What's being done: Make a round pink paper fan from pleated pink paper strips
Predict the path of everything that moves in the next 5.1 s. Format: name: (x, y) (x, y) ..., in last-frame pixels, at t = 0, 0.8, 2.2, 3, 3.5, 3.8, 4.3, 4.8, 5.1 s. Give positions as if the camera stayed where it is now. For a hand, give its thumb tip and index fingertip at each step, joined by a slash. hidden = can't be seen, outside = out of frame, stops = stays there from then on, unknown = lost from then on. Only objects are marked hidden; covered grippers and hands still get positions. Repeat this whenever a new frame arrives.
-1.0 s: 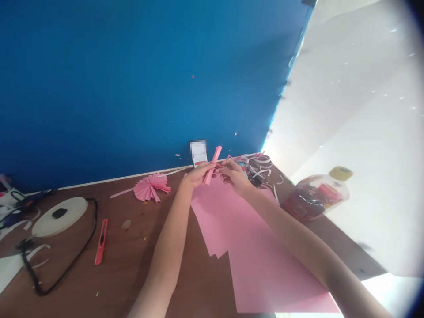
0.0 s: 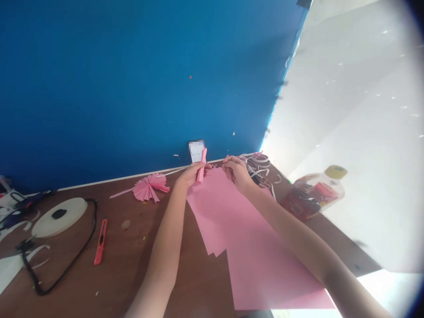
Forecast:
folded pleated pink paper strip: (202, 165) (198, 163) (201, 163) (202, 162) (204, 163) (211, 166) (207, 164) (208, 165) (203, 161)
left hand: (207, 164)/(209, 163) (203, 159)/(204, 164) (205, 162)/(207, 164) (204, 160)/(210, 162) (206, 160)/(216, 161) (212, 163)/(221, 164) (209, 161)/(218, 163) (211, 163)/(220, 166) (206, 160)/(213, 162)
right hand: (227, 166)/(227, 163) (234, 161)/(236, 157) (247, 153)/(249, 151) (232, 164)/(230, 162) (215, 173)/(215, 175) (219, 171)/(218, 173) (223, 176)/(220, 179) (220, 175)/(217, 180) (218, 181)/(219, 187)

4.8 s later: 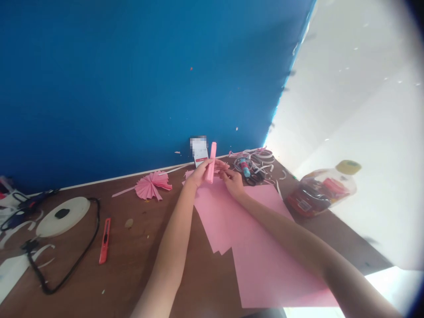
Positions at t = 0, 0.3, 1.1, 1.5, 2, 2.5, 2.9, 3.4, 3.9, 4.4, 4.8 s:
left hand: (214, 160)/(223, 163) (209, 157)/(217, 159) (211, 161)/(220, 163) (215, 163)/(226, 166) (215, 160)/(224, 162) (217, 163)/(226, 165) (219, 165)/(221, 172) (216, 162)/(217, 169) (213, 161)/(220, 162) stops
right hand: (223, 172)/(220, 177) (222, 179)/(222, 184) (224, 174)/(223, 166) (226, 169)/(224, 160) (236, 160)/(233, 153) (236, 162)/(235, 155) (222, 162)/(217, 165) (221, 164)/(222, 171) (221, 168)/(221, 173) (225, 165)/(224, 168) (225, 165)/(224, 168)

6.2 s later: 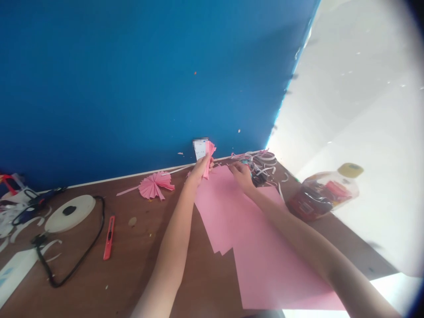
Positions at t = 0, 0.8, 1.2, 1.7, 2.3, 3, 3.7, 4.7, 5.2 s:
folded pleated pink paper strip: (208, 159) (205, 164) (208, 165) (211, 164) (213, 163) (213, 163) (217, 165) (219, 164) (223, 162)
left hand: (210, 153)/(213, 161) (210, 159)/(210, 164) (213, 160)/(217, 163) (215, 160)/(217, 165) (215, 158)/(218, 164) (215, 158)/(218, 165) (219, 160)/(222, 168) (223, 159)/(226, 165) (227, 158)/(231, 165)
right hand: (231, 166)/(229, 169) (231, 171)/(229, 172) (230, 172)/(228, 173) (228, 174)/(226, 174) (229, 164)/(227, 168) (234, 156)/(232, 161) (231, 159)/(228, 161) stops

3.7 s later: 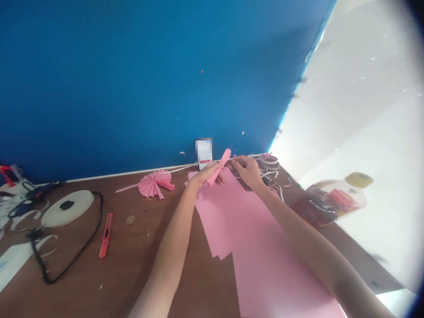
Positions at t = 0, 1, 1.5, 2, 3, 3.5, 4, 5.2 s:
folded pleated pink paper strip: (219, 167) (222, 166) (226, 164) (223, 161) (224, 161) (225, 162) stops
left hand: (222, 162)/(225, 170) (226, 161)/(229, 167) (230, 161)/(234, 167) (225, 157)/(229, 166) (227, 158)/(228, 168) (228, 158)/(235, 160) (228, 157)/(236, 158) (231, 158)/(232, 165)

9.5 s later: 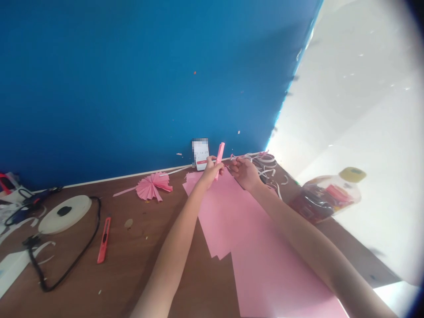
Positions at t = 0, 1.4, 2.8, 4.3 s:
folded pleated pink paper strip: (219, 160) (215, 162) (217, 167) (240, 188)
left hand: (223, 164)/(217, 159) (220, 165)/(215, 160) (218, 166)/(219, 164) (224, 177)/(213, 181)
right hand: (238, 158)/(238, 162) (260, 144)/(263, 144) (268, 139)/(271, 140) (270, 138)/(275, 137)

